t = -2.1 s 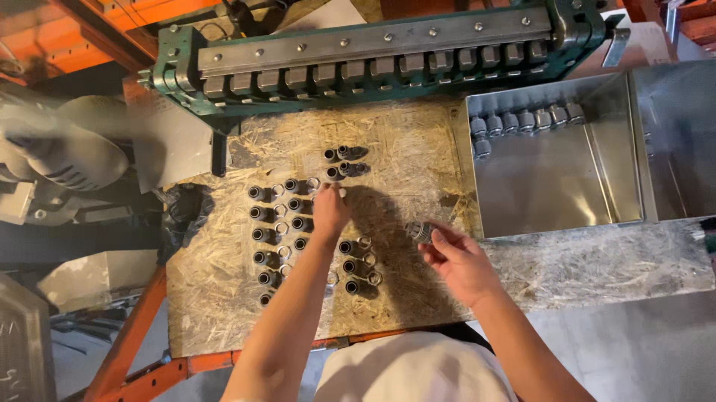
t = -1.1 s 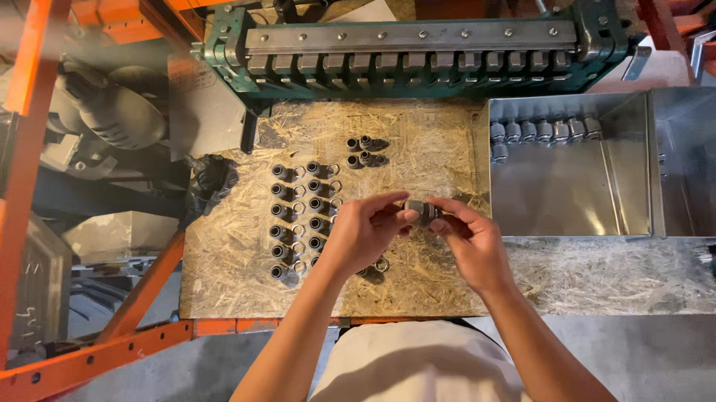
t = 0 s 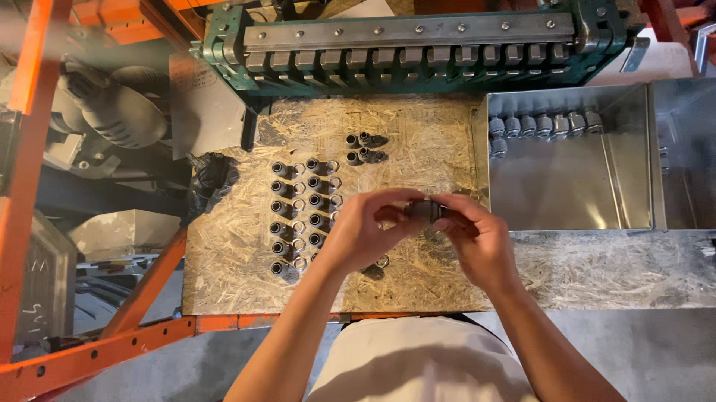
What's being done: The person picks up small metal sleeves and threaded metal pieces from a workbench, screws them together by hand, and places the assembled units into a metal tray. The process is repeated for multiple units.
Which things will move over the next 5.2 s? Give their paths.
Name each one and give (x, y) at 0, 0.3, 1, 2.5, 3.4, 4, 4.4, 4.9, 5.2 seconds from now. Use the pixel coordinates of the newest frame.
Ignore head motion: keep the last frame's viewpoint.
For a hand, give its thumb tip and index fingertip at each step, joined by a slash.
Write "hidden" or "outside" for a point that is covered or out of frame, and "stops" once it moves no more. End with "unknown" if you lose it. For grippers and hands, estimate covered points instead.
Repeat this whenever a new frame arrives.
threaded metal fitting with lock ring: (436, 210) (437, 220) (449, 227) (505, 156) (513, 150) stops
hexagonal metal sleeve: (420, 210) (425, 221) (436, 229) (503, 149) (512, 142) stops
threaded metal fitting: (365, 154) (365, 154) (365, 154) (365, 154) (365, 154) (342, 177) (352, 171) (403, 171) (405, 181)
thin metal lock ring: (380, 155) (380, 155) (380, 155) (380, 155) (380, 155) (382, 165) (384, 172) (420, 174) (426, 184)
left hand: (419, 214)/(420, 206) (424, 214)/(425, 218) (426, 238)/(444, 220) (430, 272)/(430, 274) (369, 164)/(360, 149) (355, 187)/(345, 174) (362, 178)/(355, 170) (410, 186)/(402, 164) (417, 186)/(410, 173)
right hand: (438, 223)/(435, 201) (437, 229)/(434, 206) (453, 227)/(441, 214) (499, 147)/(507, 161) (401, 171)/(402, 164) (379, 170)/(380, 164) (384, 171)/(382, 167) (425, 193)/(424, 164) (426, 203)/(423, 173)

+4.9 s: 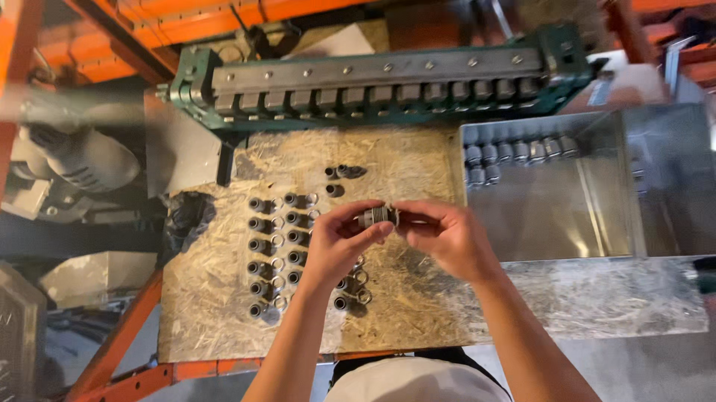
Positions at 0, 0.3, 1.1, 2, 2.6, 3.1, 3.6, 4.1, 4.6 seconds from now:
threaded metal fitting: (377, 216) (378, 230) (357, 256) (363, 266) (360, 264) (356, 266) (380, 272) (381, 259) (405, 246)
thin metal lock ring: (396, 217) (399, 237) (382, 251) (384, 259) (379, 261) (371, 262) (394, 269) (383, 258) (402, 244)
left hand: (386, 229)/(378, 205) (391, 234)/(385, 217) (380, 267)/(372, 231) (383, 277)/(377, 246) (379, 274)/(369, 242) (377, 274)/(365, 242) (394, 283)/(390, 257) (380, 270)/(391, 240) (335, 189)/(321, 187)
right hand: (401, 237)/(399, 205) (400, 254)/(393, 226) (383, 226)/(385, 266) (393, 256)/(393, 258) (415, 255)/(401, 226) (395, 265)/(390, 230) (398, 268)/(393, 257) (397, 262)/(390, 255) (405, 250)/(408, 240)

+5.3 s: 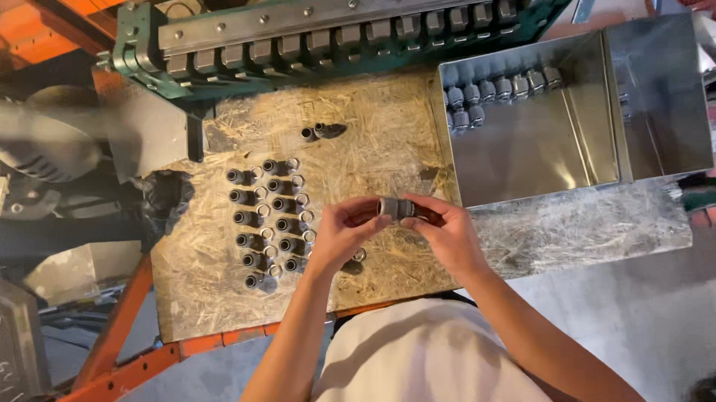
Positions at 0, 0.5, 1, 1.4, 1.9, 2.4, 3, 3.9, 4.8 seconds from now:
threaded metal fitting: (406, 209) (405, 207) (407, 211) (418, 212) (427, 216) (431, 224) (470, 217) hidden (488, 116)
thin metal lock ring: (402, 209) (400, 207) (401, 210) (413, 211) (423, 216) (426, 222) hidden hidden hidden
hexagonal metal sleeve: (388, 208) (385, 214) (390, 216) (399, 216) (408, 221) (414, 227) (463, 221) (497, 127) (486, 107)
left hand: (391, 222)/(383, 201) (392, 232)/(387, 191) (390, 214)/(384, 188) (386, 216)/(395, 201) (400, 232)/(395, 193) (416, 237)/(416, 216) (462, 238)/(470, 208) (446, 231)/(438, 216) (332, 185)/(331, 183)
right hand: (406, 221)/(408, 197) (400, 219)/(403, 192) (399, 228)/(405, 196) (412, 228)/(416, 194) (420, 237)/(425, 188) (428, 238)/(429, 205) (463, 234)/(460, 209) (487, 130)/(495, 129) (446, 172)/(448, 159)

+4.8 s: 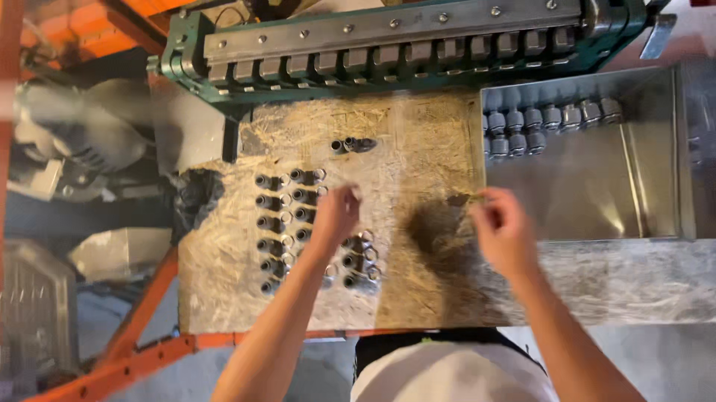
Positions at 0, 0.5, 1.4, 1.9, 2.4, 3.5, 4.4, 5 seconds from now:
threaded metal fitting: (350, 144) (363, 142) (339, 171) (348, 225) (341, 264) (334, 262) (341, 255) (398, 247)
thin metal lock ring: (366, 144) (370, 141) (364, 173) (367, 223) (380, 235) (361, 246) (375, 235) (414, 244)
left hand: (358, 202)/(357, 199) (365, 148)/(367, 136) (350, 177)/(345, 160) (359, 232)/(359, 205) (370, 265)/(359, 225) (362, 261)/(348, 226) (367, 257)/(356, 227) (407, 254)/(411, 228)
right hand: (479, 206)/(482, 191) (374, 145)/(371, 129) (363, 180)/(367, 164) (377, 243)/(375, 209) (398, 237)/(392, 211) (404, 225)/(385, 205) (392, 247)/(390, 202) (424, 242)/(412, 226)

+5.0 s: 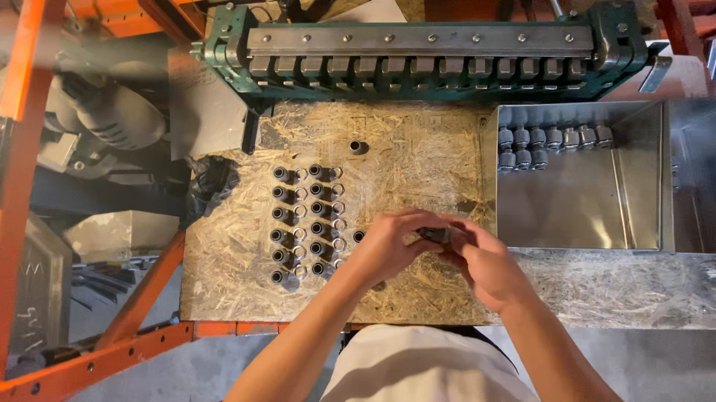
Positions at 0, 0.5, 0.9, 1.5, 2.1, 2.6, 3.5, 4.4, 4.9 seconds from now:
threaded metal fitting: (434, 234) (459, 255) (490, 248) (525, 236) (600, 269) (601, 250) (624, 242) (635, 249) (625, 258)
thin metal lock ring: (446, 234) (457, 255) (486, 246) (522, 237) hidden hidden (632, 245) (643, 252) (631, 260)
hexagonal metal sleeve: (356, 146) (355, 147) (401, 165) (536, 243) (609, 276) (681, 277) (685, 262) (678, 262) (654, 268)
left hand: (442, 242)/(447, 218) (357, 161)/(362, 147) (405, 178)/(408, 164) (514, 246)/(506, 219) (577, 239)/(560, 270) (630, 274)/(676, 263) (679, 251)/(645, 240) (649, 262)/(652, 243) (637, 281)/(633, 249)
right hand: (449, 235)/(437, 221) (478, 259)/(465, 248) (495, 259)/(495, 239) (526, 249)/(533, 223) (620, 283)/(611, 285) (627, 245)/(593, 255) (634, 262)/(630, 229) (637, 270)/(644, 235) (626, 277)/(634, 246)

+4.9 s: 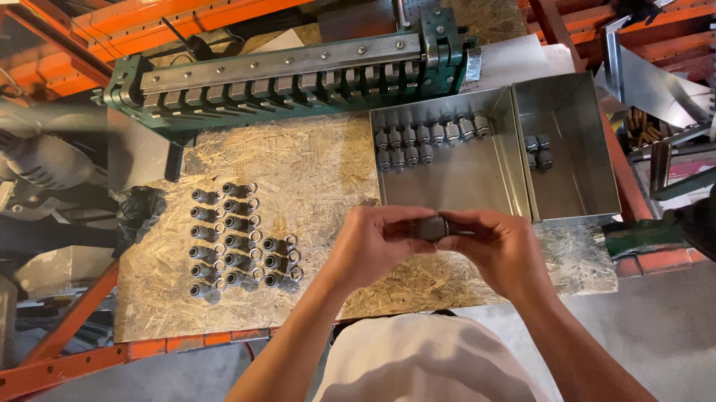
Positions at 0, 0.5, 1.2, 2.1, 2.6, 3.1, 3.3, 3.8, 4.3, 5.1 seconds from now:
threaded metal fitting: (449, 228) (432, 238) hidden (443, 157) stops
hexagonal metal sleeve: (431, 228) (418, 235) (447, 157) (440, 149) stops
threaded metal fitting: (271, 243) (271, 243) (271, 243) (271, 243) (271, 243) (274, 239) (275, 238) (278, 234) (224, 222) (182, 234)
thin metal lock ring: (291, 240) (291, 240) (291, 240) (291, 240) (291, 240) (305, 239) (303, 236) (282, 230) (246, 219) (227, 229)
left hand: (431, 243)/(432, 216) (427, 247)/(424, 231) (391, 270)/(395, 264) (361, 298)/(362, 303) (284, 284)/(288, 286) (293, 240)/(295, 240) (295, 238)/(295, 243) (283, 239)/(283, 230) (237, 231)/(244, 211) (207, 248)/(209, 218)
right hand: (443, 244)/(447, 215) (430, 260)/(421, 231) (442, 159)/(454, 159) (458, 167)/(450, 178) (328, 241)/(331, 234) (309, 240)/(306, 235) (309, 237)/(306, 238) (310, 239)/(306, 226) (260, 237)/(266, 213) (248, 234)/(249, 219)

